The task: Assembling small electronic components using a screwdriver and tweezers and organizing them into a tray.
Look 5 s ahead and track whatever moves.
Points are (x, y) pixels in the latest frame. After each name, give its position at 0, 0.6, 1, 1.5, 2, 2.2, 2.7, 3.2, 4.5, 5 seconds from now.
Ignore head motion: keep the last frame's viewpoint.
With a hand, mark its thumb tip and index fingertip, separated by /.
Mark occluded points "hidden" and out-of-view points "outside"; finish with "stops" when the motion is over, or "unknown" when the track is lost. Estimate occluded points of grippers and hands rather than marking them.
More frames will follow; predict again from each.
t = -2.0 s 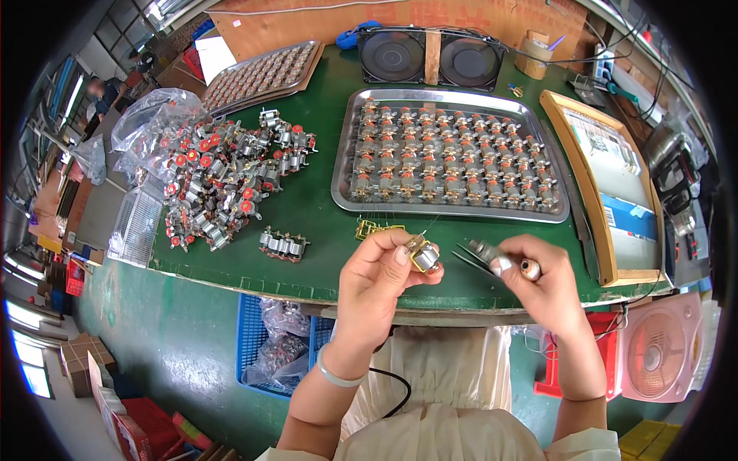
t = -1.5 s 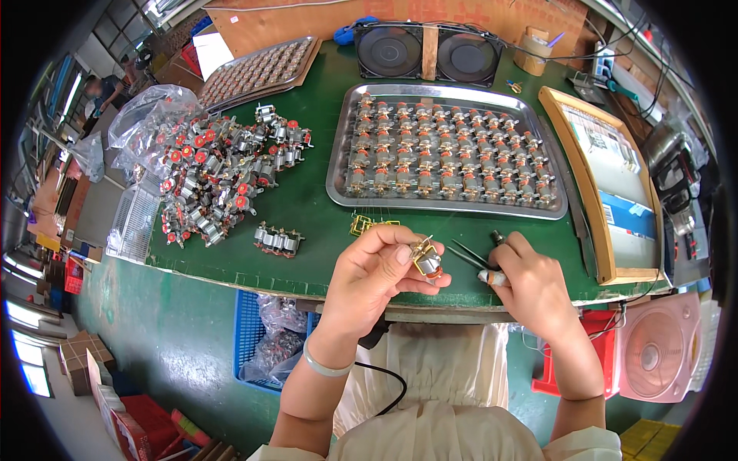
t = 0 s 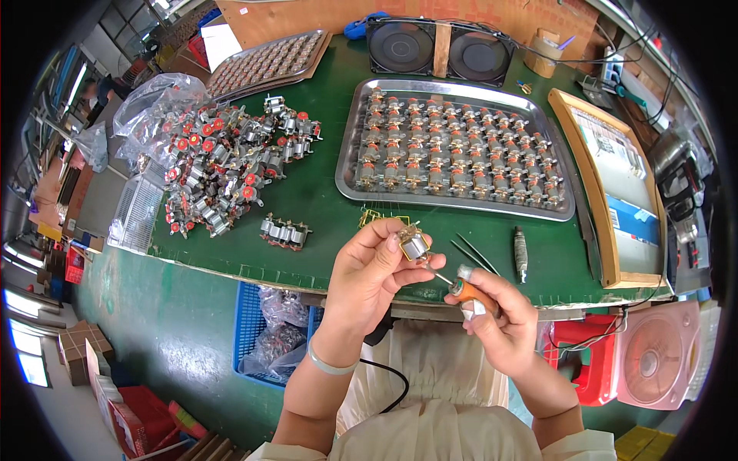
small silver meter component with brass frame: (414, 245) (412, 241) (412, 241) (401, 237) (427, 260) (426, 262) (423, 261) (406, 250) (419, 246) (432, 247)
orange-handled screwdriver: (469, 294) (464, 289) (463, 287) (458, 288) (484, 236) (474, 233) (468, 234) (486, 269) (481, 283) (475, 275)
left hand: (393, 236)/(411, 228) (391, 235)/(404, 222) (390, 237)/(403, 225) (378, 233)/(392, 224) (414, 264)/(414, 253) (414, 265)/(417, 255) (413, 264)/(414, 255) (393, 257)/(392, 248) (421, 268)/(404, 242) (435, 274)/(415, 247)
right hand: (470, 312)/(469, 273) (463, 297)/(465, 273) (460, 296)/(464, 269) (464, 309)/(470, 276) (488, 250)/(499, 192) (482, 246)/(490, 189) (465, 247)/(479, 210) (479, 270)/(494, 244) (481, 282)/(480, 266) (458, 274)/(464, 250)

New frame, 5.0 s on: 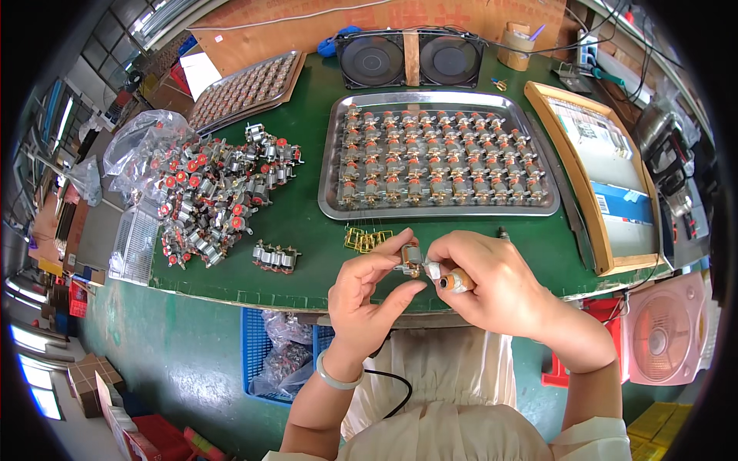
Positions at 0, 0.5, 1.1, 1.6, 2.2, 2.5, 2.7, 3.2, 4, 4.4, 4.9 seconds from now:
small silver meter component with brass frame: (412, 259) (413, 258) (410, 250) (414, 243) (437, 231) (522, 121) (510, 121) hidden hidden hidden hidden
orange-handled screwdriver: (457, 281) (462, 273) (500, 280) (498, 243) (473, 247) (534, 123) (523, 123) (477, 133) (334, 262) (354, 257) (420, 225)
gray tape-wrapped hand tool: (503, 234) (503, 234) (476, 262) (446, 259) (478, 251) (491, 247) (491, 247) (491, 247) (491, 247) (491, 247) hidden
small bunch of silver components: (276, 257) (276, 257) (276, 257) (276, 257) (276, 257) (276, 257) (276, 263) (288, 256) (301, 259) (291, 261) (291, 261)
small silver meter component: hidden hidden hidden hidden hidden hidden hidden hidden (302, 260) (314, 258) (320, 253)
left hand: (418, 285)/(395, 261) (415, 285)/(396, 259) (415, 267)/(408, 263) (420, 261)/(417, 252) (434, 272)/(394, 230) (295, 264)/(288, 243) (267, 282)/(267, 250) (290, 273)/(278, 245) (295, 271)/(278, 233) (323, 270)/(317, 241) (326, 265)/(305, 243)
right hand: (440, 283)/(442, 259) (441, 279)/(441, 254) (484, 280)/(488, 251) (464, 265)/(464, 260) (479, 228)/(473, 213) (538, 125)/(530, 118) (529, 126)/(521, 121) (476, 142)/(458, 126) (326, 278)/(291, 242) (338, 266)/(321, 242) (396, 247)/(387, 215)

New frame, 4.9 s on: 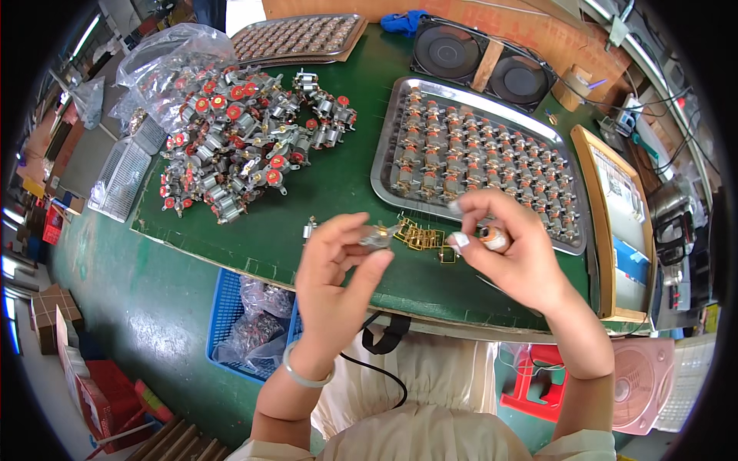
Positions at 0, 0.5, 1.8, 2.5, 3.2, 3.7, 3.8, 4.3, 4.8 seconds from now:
orange-handled screwdriver: (492, 237) (476, 277) (508, 260) (487, 285) (489, 285) (487, 289) (484, 291) (546, 275) (489, 304)
small silver meter component: (378, 237) (391, 254) (444, 260) (449, 258) (454, 257) (454, 258) (453, 258) (443, 254) (436, 238)
left hand: (381, 253)/(364, 221) (382, 255)/(382, 243) (439, 265)/(433, 244) (443, 262)/(437, 234) (444, 259)/(439, 233) (444, 263)/(440, 232) (444, 265)/(441, 234) (438, 266)/(431, 226) (421, 247)/(422, 213)
right hand: (459, 252)/(461, 217) (469, 271)/(469, 231) (469, 267)/(477, 241) (477, 267)/(473, 245) (479, 265)/(481, 241) (476, 269)/(479, 244) (476, 271)/(477, 246) (526, 267)/(530, 236) (483, 312)/(497, 292)

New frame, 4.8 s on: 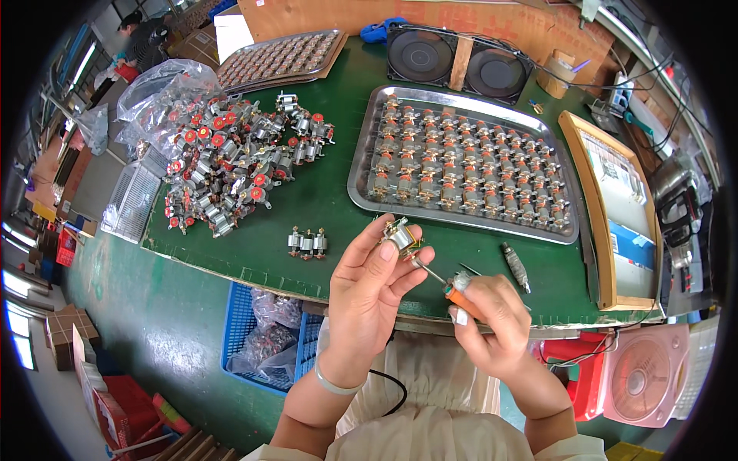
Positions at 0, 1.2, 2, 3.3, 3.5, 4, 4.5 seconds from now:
orange-handled screwdriver: (461, 300) (459, 305) (464, 233) (465, 219) (465, 218) (465, 221) (458, 221)
small silver meter component: (401, 239) (400, 252) (425, 276) (427, 273) stops
left hand: (385, 247)/(389, 215) (388, 265)/(378, 225) (419, 290)/(424, 264) (424, 284)/(425, 260) stops
right hand: (458, 308)/(465, 286) (480, 278)/(453, 308) (466, 244)/(474, 182) (451, 221)/(468, 187) (452, 220)/(468, 186) (456, 222)/(451, 174) (468, 208)/(460, 163)

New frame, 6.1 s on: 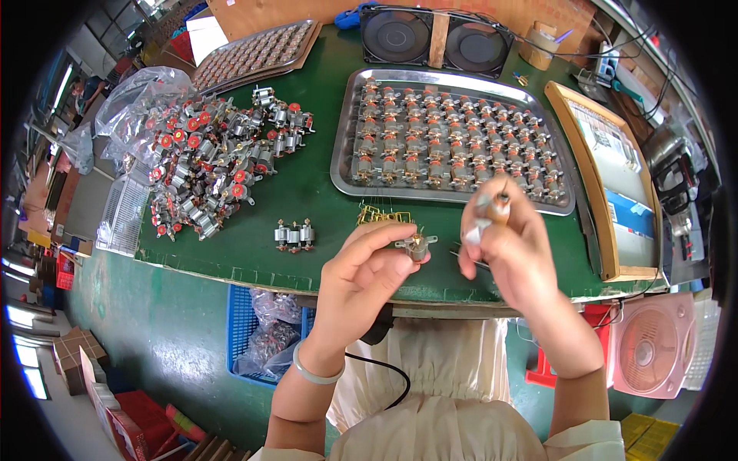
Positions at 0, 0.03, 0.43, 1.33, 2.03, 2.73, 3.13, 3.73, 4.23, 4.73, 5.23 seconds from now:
orange-handled screwdriver: (497, 210) (498, 221) (501, 236) (494, 277) (458, 276) (476, 265) (469, 260) (472, 272) (535, 250) (520, 266) (516, 259)
gray tape-wrapped hand tool: hidden hidden hidden (516, 242) (516, 242) (516, 242) (516, 242) (516, 242) (515, 236) (466, 251) (500, 235)
small silver meter component: (416, 247) (415, 245) (425, 256) (400, 229) (395, 223) (412, 241) (419, 246) (420, 242) (417, 231) (425, 223) (430, 226)
small rectangular brass frame: hidden hidden (422, 258) (400, 227) (401, 226) (408, 242) (413, 243) (414, 237) (414, 234) (423, 227) (430, 232)
left hand: (409, 256)/(410, 226) (404, 252)/(407, 221) (400, 244)/(422, 226) (389, 240)/(394, 206) (386, 233)/(381, 202) (385, 239)/(402, 215) (403, 250)/(404, 235) (402, 248)/(400, 231) (395, 230)/(404, 218) (405, 231)/(415, 217) (409, 227)/(417, 219)
right hand: (466, 221)/(474, 211) (463, 231)/(467, 218) (458, 235)/(445, 225) (494, 278)/(495, 249) (455, 281)/(460, 256) (446, 276)/(437, 241) (431, 261)/(424, 249) (432, 264)/(433, 241) (517, 251)/(529, 232) (479, 264)/(486, 261) (501, 260)/(509, 235)

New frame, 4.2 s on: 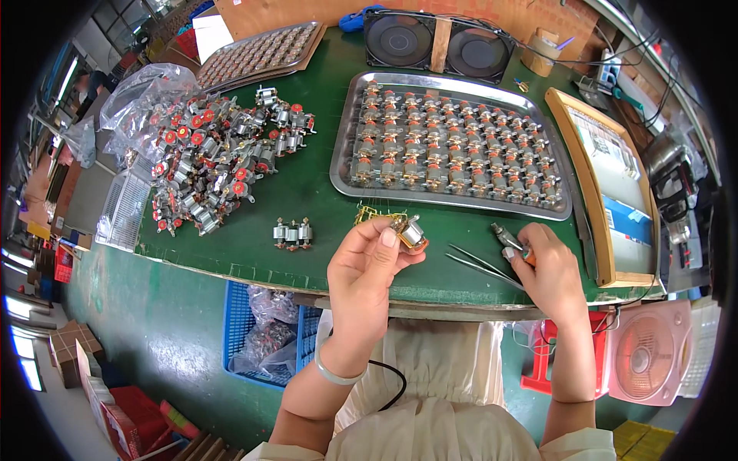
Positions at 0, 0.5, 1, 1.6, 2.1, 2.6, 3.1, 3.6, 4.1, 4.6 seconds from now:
orange-handled screwdriver: (527, 255) (510, 269) (508, 263) (501, 291) (509, 262) (481, 278) (476, 288) (469, 286) stops
gray tape-wrapped hand tool: (507, 240) (456, 254) (492, 239) (507, 232) (507, 232) (507, 232) hidden hidden hidden hidden
metal tweezers: (487, 266) (487, 266) (487, 266) (467, 263) (480, 293) (446, 260) hidden hidden hidden hidden
small silver meter component: (409, 234) (417, 226) (421, 229) (431, 242) (435, 251) (414, 239) (421, 249) stops
small rectangular brass frame: (406, 236) (415, 230) (421, 235) (429, 241) (429, 250) (409, 239) (419, 249) (422, 242) stops
left hand: (388, 233)/(397, 221) (398, 233)/(407, 220) (401, 230)/(409, 222) (419, 250)/(420, 239) (429, 270)/(421, 249) (414, 259)/(410, 213) (410, 256)/(406, 236) (415, 257)/(411, 232) stops
right hand: (509, 255)/(522, 237) (470, 267)/(477, 264) (493, 264)/(501, 239) (474, 273)/(475, 256) (484, 278)/(464, 288) (471, 271)/(468, 256) (462, 268)/(451, 241) (458, 261)/(456, 239) stops

